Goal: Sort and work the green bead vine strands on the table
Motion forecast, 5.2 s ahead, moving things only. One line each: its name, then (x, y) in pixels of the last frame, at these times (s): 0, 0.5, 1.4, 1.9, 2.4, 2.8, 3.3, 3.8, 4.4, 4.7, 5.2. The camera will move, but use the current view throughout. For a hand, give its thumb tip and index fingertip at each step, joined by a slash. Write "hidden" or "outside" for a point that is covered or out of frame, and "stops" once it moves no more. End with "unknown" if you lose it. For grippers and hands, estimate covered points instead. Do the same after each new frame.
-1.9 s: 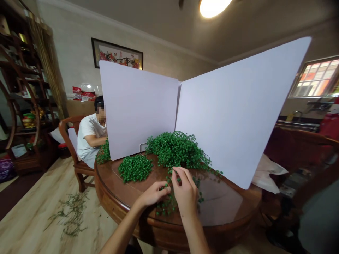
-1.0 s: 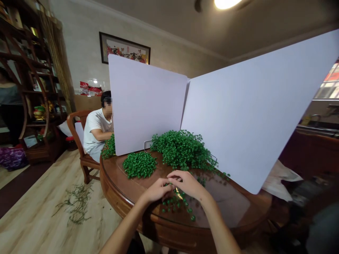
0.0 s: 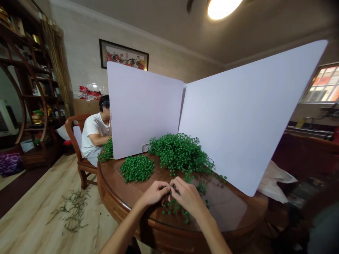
green bead vine strand: (181, 203) (182, 201) (183, 202) (187, 201) (189, 199) (189, 199) (189, 198) (191, 200) (190, 199) (190, 200) (193, 202)
left hand: (172, 187)/(171, 196) (174, 190)/(173, 196) (173, 190)/(168, 193) (171, 186)/(170, 191) (170, 186)/(169, 190) (170, 187)/(172, 191) (171, 192)/(170, 196) (173, 195)/(172, 196) (169, 193)/(166, 183) (172, 192)/(168, 183) (170, 185)/(169, 189)
right hand: (174, 187)/(170, 188) (174, 173)/(172, 170) (168, 185)/(165, 186) (174, 186)/(173, 187) (173, 188)/(168, 186) (171, 186)/(169, 187) (173, 182)/(171, 184) (155, 167)/(152, 165) (162, 185)/(162, 185) (165, 183)/(165, 185) (168, 182)/(169, 185)

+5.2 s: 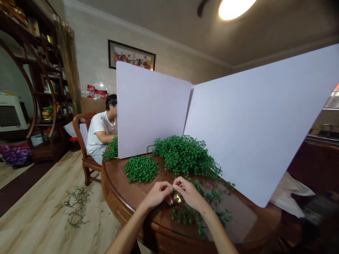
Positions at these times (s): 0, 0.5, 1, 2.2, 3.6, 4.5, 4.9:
green bead vine strand: (199, 207) (200, 209) (198, 209) (195, 203) (195, 201) (192, 202) (193, 203)
left hand: (175, 188)/(174, 192) (175, 191)/(174, 196) (175, 191)/(171, 194) (171, 187)/(170, 188) (173, 186)/(170, 184) (178, 193)/(176, 192) (175, 187)/(172, 188)
right hand: (174, 185)/(174, 188) (176, 190)/(177, 193) (173, 183)/(175, 186) (172, 184)/(169, 186) (171, 179)/(168, 179) (171, 175)/(170, 177) (172, 177)/(172, 178)

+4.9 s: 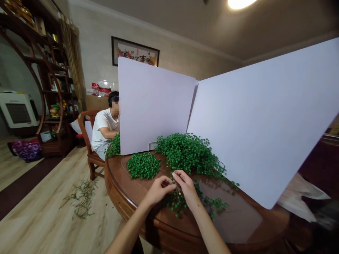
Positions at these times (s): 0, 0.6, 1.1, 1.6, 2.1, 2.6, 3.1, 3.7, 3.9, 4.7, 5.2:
left hand: (176, 185)/(173, 186) (167, 177)/(166, 179) (168, 180)/(167, 181) (150, 165)/(150, 167) (169, 177)/(169, 179) (170, 180)/(167, 180) (169, 178)/(166, 180) (163, 175)/(160, 177) (149, 163)/(146, 163) (169, 183)/(167, 182) (168, 183)/(166, 183)
right hand: (173, 174)/(173, 176) (168, 181)/(167, 183) (168, 183)/(170, 187) (173, 175)/(169, 175) (172, 175)/(167, 174) (170, 179)/(167, 178) (171, 179)/(168, 180) (177, 175)/(174, 176) (174, 177)/(171, 175) (169, 181)/(167, 176) (170, 182)/(167, 185)

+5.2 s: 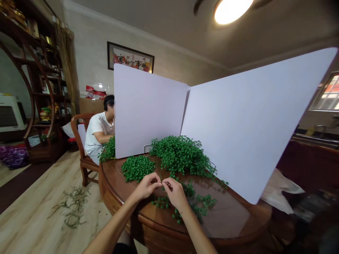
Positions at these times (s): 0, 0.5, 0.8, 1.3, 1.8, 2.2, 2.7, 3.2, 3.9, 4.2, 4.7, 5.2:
left hand: (162, 184)/(160, 184) (151, 169)/(149, 171) (153, 170)/(152, 171) (165, 184)/(163, 185) (163, 182)/(161, 184) (163, 182)/(160, 185) (148, 168)/(147, 169) (165, 183)/(165, 185) (164, 182)/(163, 185) (165, 185)/(165, 185) stops
right hand: (164, 183)/(161, 186) (168, 177)/(165, 178) (168, 177)/(166, 178) (166, 178)/(164, 180) (164, 183)/(162, 183) (164, 183)/(161, 185) (167, 178)/(166, 180) (166, 180)/(164, 179) (166, 181)/(165, 180) (167, 181)/(166, 180) (165, 183)/(164, 185) (166, 183)/(165, 183)

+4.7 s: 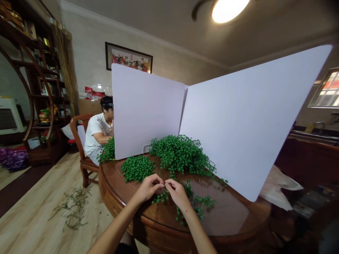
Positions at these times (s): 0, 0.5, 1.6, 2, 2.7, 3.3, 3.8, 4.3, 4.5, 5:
left hand: (164, 185)/(163, 185) (165, 185)/(165, 185) (164, 187)/(161, 187) (152, 170)/(150, 172) (161, 177)/(160, 181) (163, 184)/(162, 183) (162, 185)/(162, 185) (162, 185)/(164, 182) (160, 187)/(162, 176) (162, 184)/(162, 186)
right hand: (165, 182)/(163, 185) (165, 182)/(165, 183) (164, 184)/(163, 186) (168, 179)/(168, 182) (171, 178)/(171, 179) (175, 177)/(175, 176) (162, 184)/(158, 176) (163, 183)/(159, 179) (162, 183)/(161, 179) (165, 183)/(163, 185)

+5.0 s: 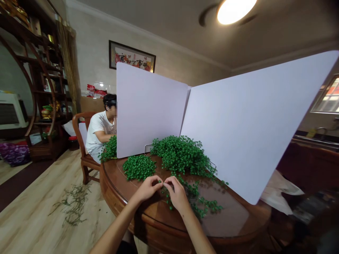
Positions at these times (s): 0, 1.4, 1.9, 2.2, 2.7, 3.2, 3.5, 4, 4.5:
right hand: (166, 182)/(165, 185) (161, 177)/(159, 177) (165, 183)/(163, 183) (165, 183)/(163, 183) (165, 183)/(163, 184) (174, 175)/(172, 176) (155, 166)/(154, 166) (163, 181)/(160, 182) (164, 184)/(163, 186)

